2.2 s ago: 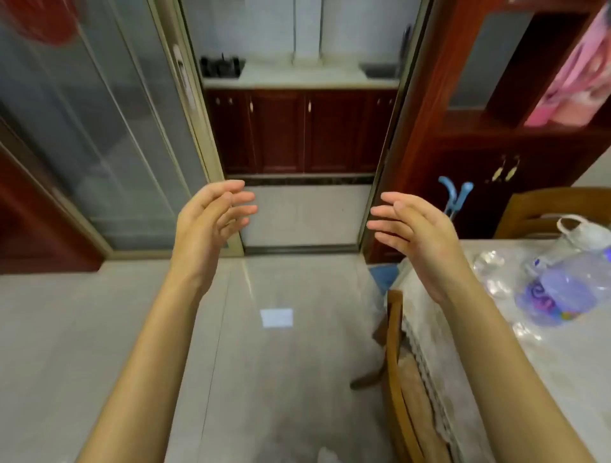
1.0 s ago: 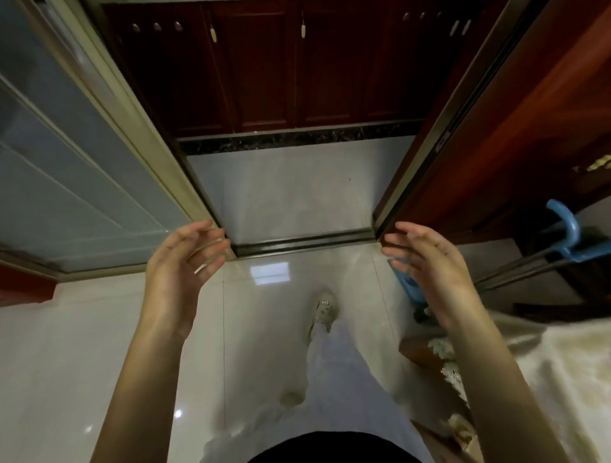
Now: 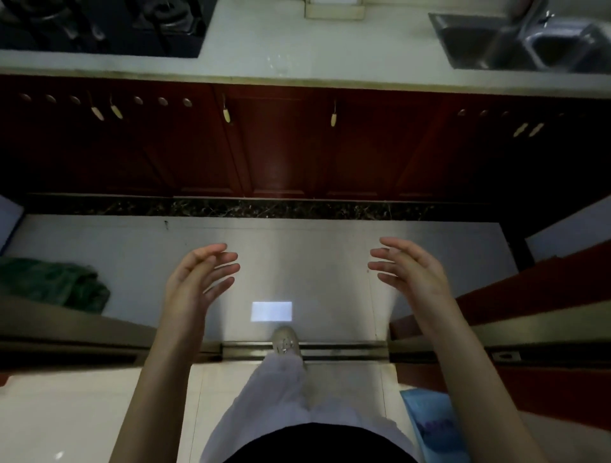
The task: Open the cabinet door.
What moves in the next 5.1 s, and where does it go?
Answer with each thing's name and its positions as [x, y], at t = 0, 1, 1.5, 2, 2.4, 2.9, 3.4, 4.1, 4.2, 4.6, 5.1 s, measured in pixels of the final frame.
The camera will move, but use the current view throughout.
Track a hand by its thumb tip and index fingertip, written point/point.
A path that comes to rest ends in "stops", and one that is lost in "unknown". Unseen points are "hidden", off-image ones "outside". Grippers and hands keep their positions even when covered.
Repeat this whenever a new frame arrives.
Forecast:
left hand: [213, 255]/[226, 245] [166, 82]/[173, 74] [75, 113]/[79, 100] [8, 92]/[10, 80] [28, 76]/[32, 70] [83, 99]/[88, 94] [113, 118]/[118, 114] [104, 139]/[116, 133] [104, 142]/[117, 135] [108, 140]/[116, 136] [120, 160]/[121, 151]
right hand: [389, 248]/[378, 238] [288, 64]/[279, 65] [189, 69]/[182, 69] [113, 67]/[105, 68] [101, 75]/[100, 79] [113, 97]/[117, 102] [113, 112]/[121, 111] [114, 132]/[118, 129] [112, 133]/[117, 131] [116, 136]/[117, 132] [129, 157]/[126, 153]

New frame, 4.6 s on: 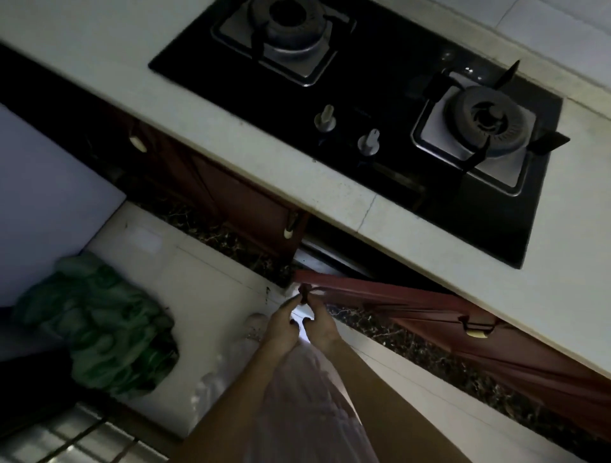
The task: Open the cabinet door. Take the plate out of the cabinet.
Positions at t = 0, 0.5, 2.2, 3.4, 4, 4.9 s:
dark red wooden cabinet door: [377, 297] [384, 313] [423, 378] [443, 357] stops
left hand: [293, 319]/[302, 298] [302, 379]/[303, 342] outside outside/[359, 432] [273, 327]/[291, 302] [329, 240]/[336, 225]
right hand: [309, 321]/[306, 294] [316, 375]/[307, 343] outside outside/[466, 453] [416, 382]/[414, 360] [388, 275]/[394, 263]

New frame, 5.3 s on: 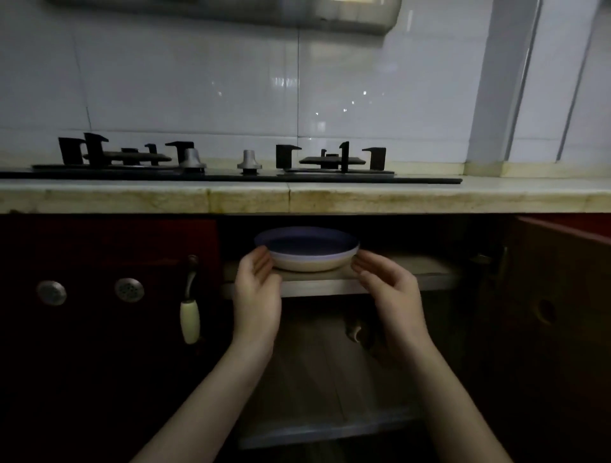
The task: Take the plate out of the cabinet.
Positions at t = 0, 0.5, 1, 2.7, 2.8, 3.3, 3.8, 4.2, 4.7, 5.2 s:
stacked purple and beige plates: [306, 249] [310, 246] [308, 249] [338, 302] [340, 308] [321, 331] [284, 305] [259, 220] [234, 116] [219, 37]
left hand: [274, 269]/[267, 240] [300, 262]/[306, 234] [290, 285]/[300, 271] [287, 342]/[241, 258] [273, 325]/[262, 273] [230, 316]/[253, 306] [164, 272]/[198, 261] [59, 172]/[146, 177] [90, 63]/[145, 91] outside/[160, 31]
right hand: [361, 271]/[360, 245] [332, 264]/[322, 242] [336, 278]/[326, 261] [408, 301]/[394, 294] [411, 308]/[398, 302] [412, 332]/[383, 313] [389, 270]/[355, 275] [416, 188]/[347, 190] [325, 92]/[313, 108] [290, 35]/[281, 42]

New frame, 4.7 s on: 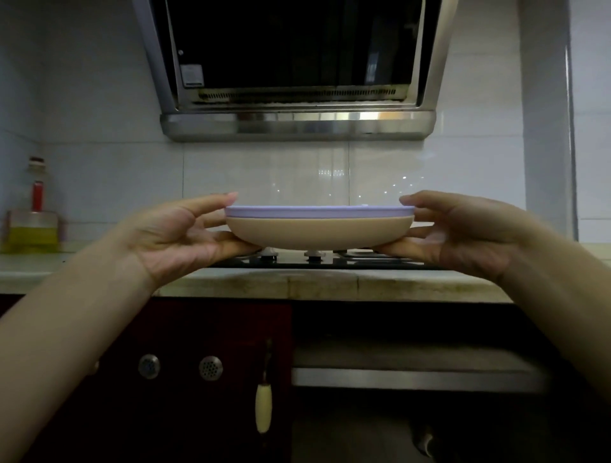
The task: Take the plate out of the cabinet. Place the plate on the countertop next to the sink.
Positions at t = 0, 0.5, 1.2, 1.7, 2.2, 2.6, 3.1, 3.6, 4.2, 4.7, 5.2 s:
stacked purple and beige plates: [320, 225] [305, 184] [302, 49] outside outside outside outside outside outside outside outside
left hand: [237, 201]/[255, 209] [251, 148]/[261, 165] outside outside outside outside outside outside outside outside outside
right hand: [392, 206]/[379, 214] [355, 160]/[347, 165] outside outside outside outside outside outside outside outside outside

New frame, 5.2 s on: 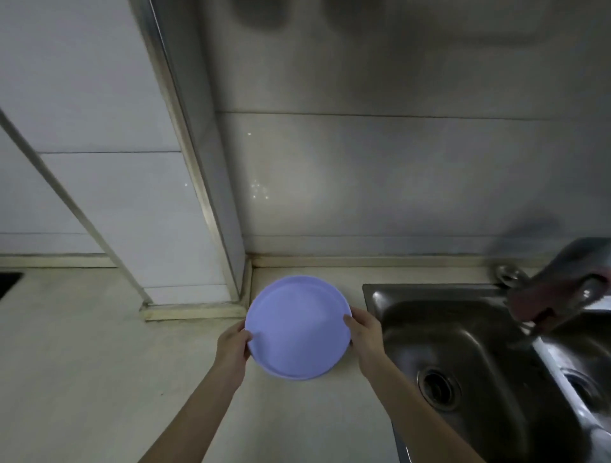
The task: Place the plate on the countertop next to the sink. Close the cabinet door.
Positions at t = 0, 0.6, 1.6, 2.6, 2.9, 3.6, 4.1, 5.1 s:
stacked purple and beige plates: [298, 327] [298, 306] [292, 295] [292, 295] hidden hidden hidden hidden
left hand: [252, 341]/[262, 327] [267, 309]/[274, 299] [143, 354]/[154, 330] unknown
right hand: [344, 322]/[339, 320] [334, 296]/[326, 295] [307, 300]/[295, 296] outside unknown

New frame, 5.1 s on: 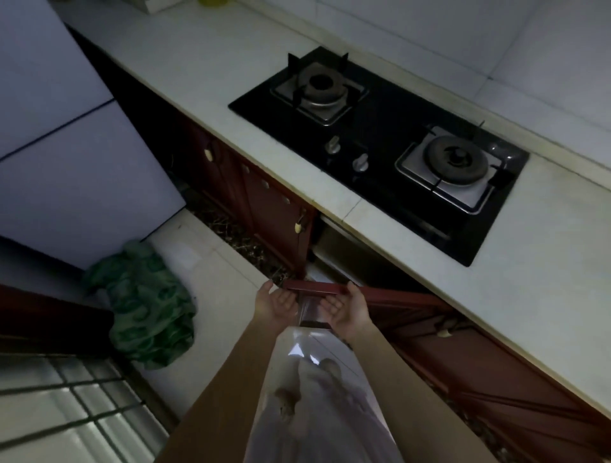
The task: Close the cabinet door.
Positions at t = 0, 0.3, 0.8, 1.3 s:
dark red wooden cabinet door: [368, 305] [369, 291] [368, 283] [376, 292]
left hand: [278, 279]/[293, 284] [285, 239]/[296, 248] [301, 209]/[312, 222] [308, 198]/[322, 212]
right hand: [343, 282]/[325, 291] [337, 258]/[329, 258] [338, 245]/[346, 232] [342, 231]/[351, 219]

